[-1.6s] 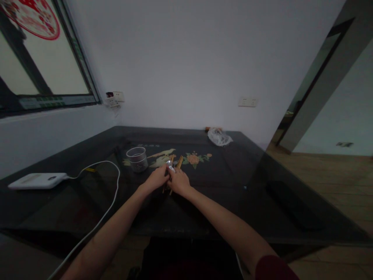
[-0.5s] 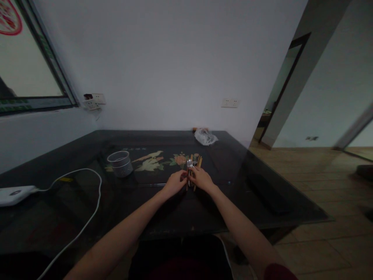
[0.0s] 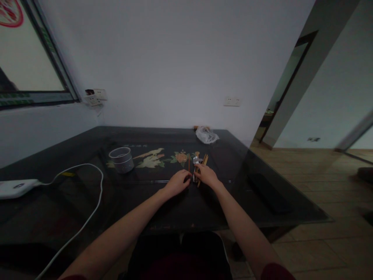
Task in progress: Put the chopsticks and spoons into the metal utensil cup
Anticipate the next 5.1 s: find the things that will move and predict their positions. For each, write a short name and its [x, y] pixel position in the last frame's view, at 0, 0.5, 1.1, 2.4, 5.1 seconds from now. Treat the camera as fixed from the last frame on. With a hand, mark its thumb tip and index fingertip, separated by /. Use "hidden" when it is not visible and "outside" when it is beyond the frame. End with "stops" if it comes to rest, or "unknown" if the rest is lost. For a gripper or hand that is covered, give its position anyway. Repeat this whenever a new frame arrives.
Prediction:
white ceramic spoon: [196, 163] [197, 165] [197, 165] [204, 174] [204, 173]
right hand: [195, 173]/[194, 166] [192, 172]/[193, 165] [195, 170]/[194, 165] [201, 169]/[202, 161] [200, 167]/[201, 161]

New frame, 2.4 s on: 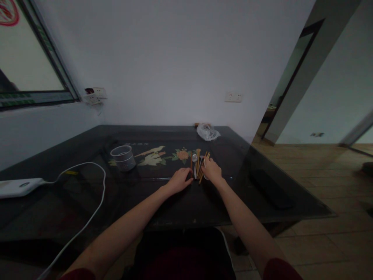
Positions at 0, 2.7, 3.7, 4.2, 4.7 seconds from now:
clear plastic cup: [124, 158] hidden [142, 158] [170, 156] [178, 158]
right hand: [202, 166]/[203, 158] [202, 164]/[202, 159] [143, 168]/[148, 156] [170, 166]/[174, 154] [180, 167]/[182, 154]

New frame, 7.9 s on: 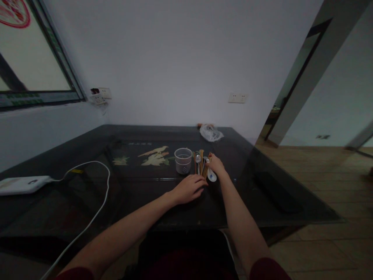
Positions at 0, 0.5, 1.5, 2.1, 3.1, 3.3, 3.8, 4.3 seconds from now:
pair of light wooden chopsticks: [206, 167] [206, 167] [206, 167] [206, 165] [209, 166] [210, 166] [211, 157] [204, 152]
left hand: [203, 191]/[209, 187] [204, 192]/[209, 184] [203, 190]/[208, 183] [204, 191]/[209, 185] [204, 190]/[209, 185] [203, 188]/[207, 183] [200, 183]/[205, 180] [193, 170]/[196, 167]
right hand: [207, 164]/[209, 158] [210, 162]/[211, 158] [211, 159]/[212, 158] [209, 162]/[211, 160] [208, 162]/[213, 160] [208, 161]/[213, 160] [209, 150]/[210, 153] [197, 148]/[196, 147]

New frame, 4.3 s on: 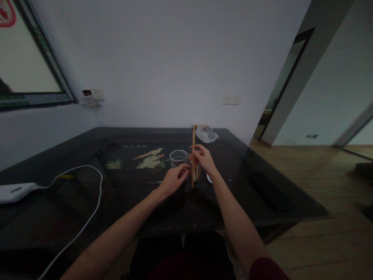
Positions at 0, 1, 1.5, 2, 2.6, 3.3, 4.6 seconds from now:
left hand: [189, 172]/[191, 169] [187, 174]/[188, 173] [186, 176]/[187, 177] [187, 174]/[188, 174] [186, 173]/[186, 175] [177, 162]/[178, 162] [181, 172]/[177, 160]
right hand: [192, 150]/[191, 149] [185, 162]/[185, 158] [187, 158]/[184, 155] [186, 158]/[184, 156] [185, 158]/[186, 156] [186, 157]/[189, 157] [196, 142]/[197, 143]

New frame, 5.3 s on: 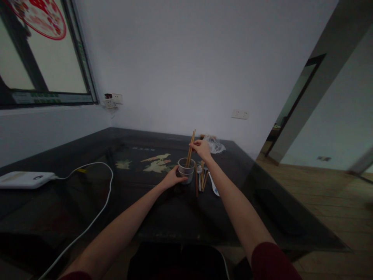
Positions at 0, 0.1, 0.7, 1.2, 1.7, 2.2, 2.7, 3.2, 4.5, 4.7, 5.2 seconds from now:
left hand: [188, 179]/[185, 168] [188, 179]/[185, 167] [188, 179]/[185, 167] [188, 179]/[185, 167] [188, 179]/[185, 167] [188, 179]/[185, 167] [187, 179]/[185, 167] [187, 179]/[184, 167] [183, 173]/[180, 160] [178, 165]/[176, 156] [177, 164]/[179, 162]
right hand: [189, 145]/[191, 146] [188, 147]/[190, 148] [184, 151]/[188, 152] [185, 152]/[187, 152] [186, 152]/[188, 153] [186, 152]/[187, 153] [190, 150]/[190, 150] [210, 168]/[209, 169] [210, 170]/[209, 173] stops

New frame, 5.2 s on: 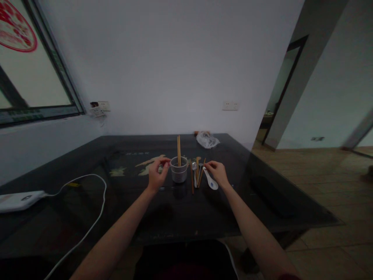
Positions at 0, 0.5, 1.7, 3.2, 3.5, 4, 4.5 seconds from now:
white ceramic spoon: [211, 180] [211, 180] [210, 169] [211, 169] [211, 169] [211, 169] hidden
left hand: [168, 164]/[170, 162] [201, 185]/[198, 187] [196, 187]/[191, 188] [192, 188]/[188, 189] [192, 188]/[188, 189] [192, 187]/[189, 188] [196, 180]/[194, 186]
right hand: [205, 164]/[205, 167] [208, 172]/[210, 171] [209, 176]/[211, 172] [201, 175]/[201, 176] [203, 175]/[202, 175] [206, 174]/[204, 172] [202, 171]/[201, 169]

